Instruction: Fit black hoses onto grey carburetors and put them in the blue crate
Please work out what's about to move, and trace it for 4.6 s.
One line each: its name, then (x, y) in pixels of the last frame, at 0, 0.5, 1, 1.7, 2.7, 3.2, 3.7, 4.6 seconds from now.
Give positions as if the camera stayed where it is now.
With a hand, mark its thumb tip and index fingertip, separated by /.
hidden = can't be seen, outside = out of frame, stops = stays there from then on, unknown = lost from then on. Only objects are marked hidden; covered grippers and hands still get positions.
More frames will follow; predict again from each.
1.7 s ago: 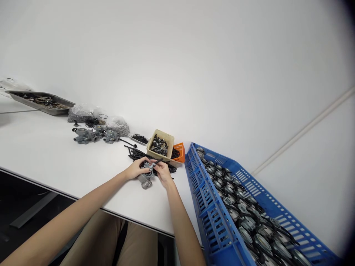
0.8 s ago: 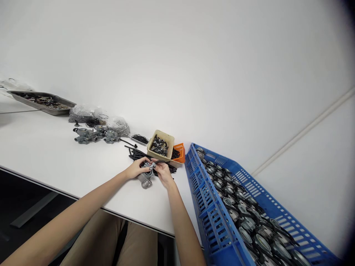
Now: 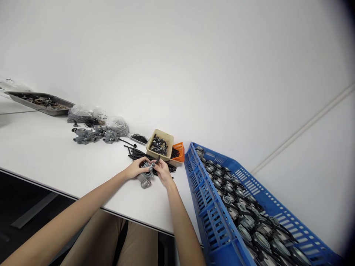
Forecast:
grey carburetor: (146, 174) (146, 174) (145, 174) (145, 174) (146, 172) (145, 171) (146, 171) (143, 165)
left hand: (150, 168)/(150, 164) (150, 168)/(150, 164) (150, 168)/(150, 164) (150, 166)/(151, 162) (150, 169)/(149, 161) (146, 158)/(149, 156) (150, 162)/(154, 160) (142, 155)/(150, 158)

